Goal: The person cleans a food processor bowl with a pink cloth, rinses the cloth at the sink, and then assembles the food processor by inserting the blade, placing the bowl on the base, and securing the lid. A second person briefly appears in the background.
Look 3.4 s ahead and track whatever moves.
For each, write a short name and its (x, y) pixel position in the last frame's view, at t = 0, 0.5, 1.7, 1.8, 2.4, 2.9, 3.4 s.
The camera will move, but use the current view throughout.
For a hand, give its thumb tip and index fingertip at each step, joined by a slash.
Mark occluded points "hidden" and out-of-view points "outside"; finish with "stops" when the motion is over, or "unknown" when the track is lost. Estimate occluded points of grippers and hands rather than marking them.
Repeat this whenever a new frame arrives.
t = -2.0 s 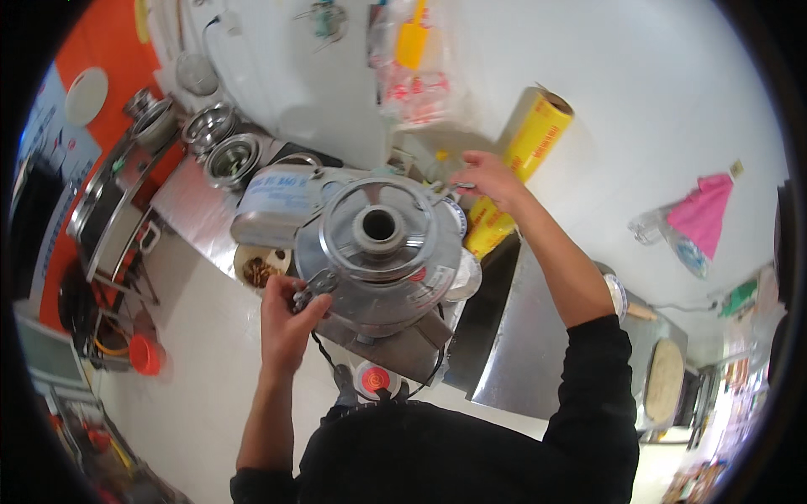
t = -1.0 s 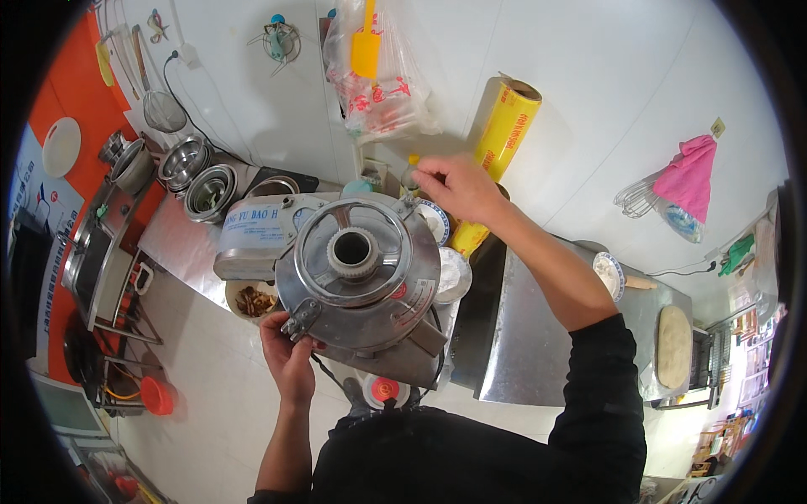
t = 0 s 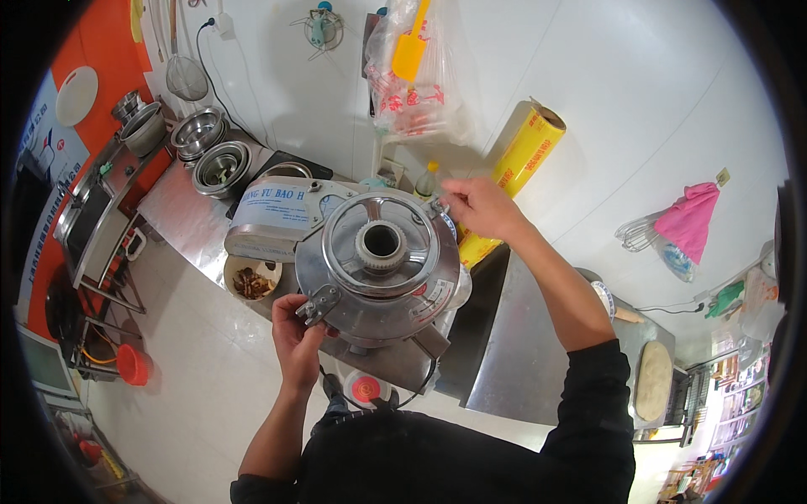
metal wing-nut lid clamp: (309, 312) (312, 312) (323, 309) (326, 311) (333, 320) (323, 311) (344, 318)
left hand: (318, 322)/(305, 298) (320, 318)/(307, 300) (337, 323)/(329, 319) stops
right hand: (452, 194)/(456, 198) (451, 186)/(446, 185) (339, 312)/(327, 309) (345, 316)/(336, 314) (348, 347)/(343, 342) (318, 327)/(310, 322) (333, 357)/(317, 351)

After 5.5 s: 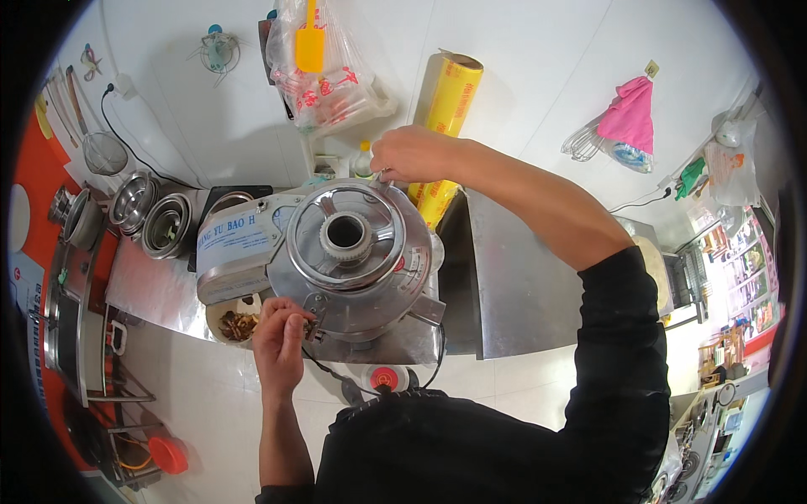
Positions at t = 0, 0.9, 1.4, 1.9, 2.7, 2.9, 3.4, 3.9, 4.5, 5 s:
left hand: (300, 316)/(306, 315) (288, 310)/(294, 302) (322, 334)/(306, 326) (328, 334)/(314, 326) (328, 336)/(314, 329) (336, 343)/(314, 327) (326, 329)/(297, 324) (304, 322)/(293, 335) (294, 336)/(289, 334) (298, 341)/(302, 319)
right hand: (387, 178)/(382, 171) (361, 195)/(358, 190) (316, 325)/(307, 315) (314, 329)/(312, 322) (336, 322)/(332, 314) (335, 334)/(330, 324) (376, 187)/(373, 179) (391, 177)/(382, 159) (369, 182)/(394, 169) (369, 177)/(397, 176)

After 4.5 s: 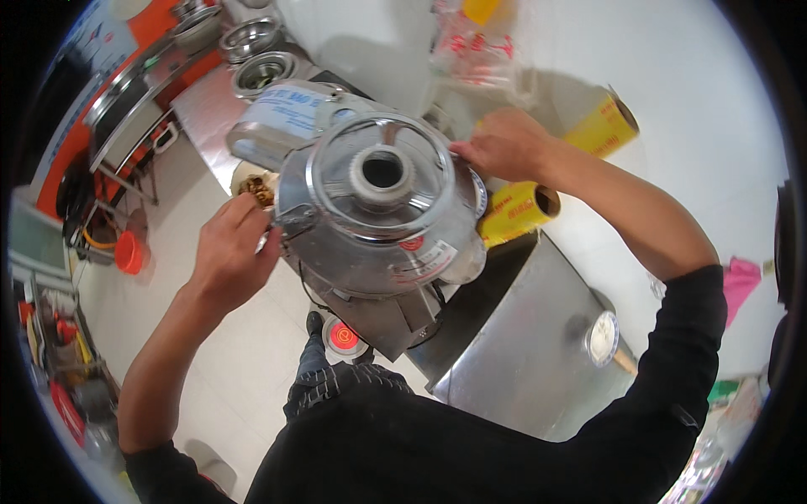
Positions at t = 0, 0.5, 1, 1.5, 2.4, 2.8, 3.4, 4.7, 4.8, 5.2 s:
metal wing-nut lid clamp: (270, 232) (279, 233) (296, 228) (306, 226) (281, 235) stops
metal wing-nut lid clamp: (462, 151) (456, 141) (469, 150) (477, 158) hidden hidden hidden (464, 142) stops
left hand: (270, 233)/(265, 227) (269, 240)/(286, 222) (285, 252)/(290, 240) (297, 261)/(293, 242) (293, 291)/(300, 259) (340, 299)/(314, 203) (300, 247)/(281, 213) (297, 148)/(292, 139) (347, 116)/(354, 105) (502, 144)/(506, 169)
right hand: (456, 149)/(489, 157) (459, 144)/(487, 166) (479, 150)/(509, 193) (494, 171)/(513, 190) (501, 147)/(507, 201) (438, 122)/(462, 152) (407, 112)/(438, 122) (461, 131)/(485, 158) (465, 134)/(489, 161) (485, 154)/(494, 172)

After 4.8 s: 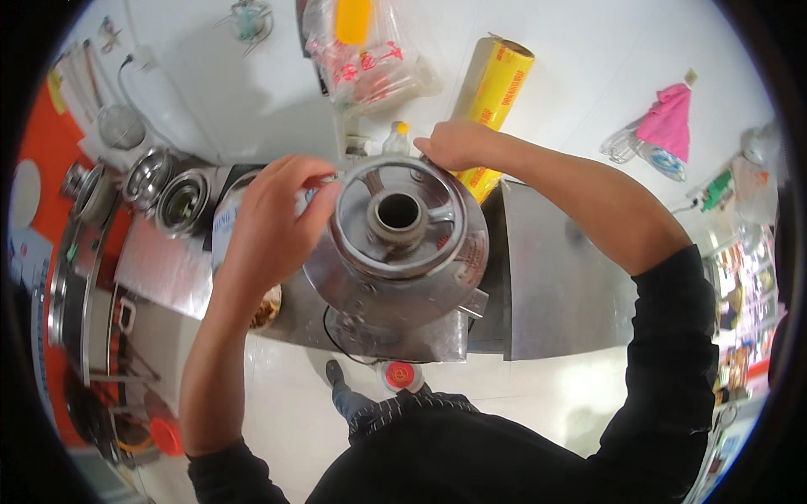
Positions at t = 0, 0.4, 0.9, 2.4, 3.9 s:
metal wing-nut lid clamp: (348, 325) (348, 325) (348, 325) (348, 325) (357, 311)
metal wing-nut lid clamp: (424, 152) (424, 152) hidden (398, 148) hidden
left hand: (330, 189)/(327, 177) (457, 136)/(462, 153) (445, 185)/(474, 160) (328, 320)/(331, 289) (353, 320)/(349, 312)
right hand: (413, 146)/(441, 155) (440, 152)/(452, 161) (450, 165)/(468, 173) (367, 261)/(404, 263) (358, 314)/(409, 335)

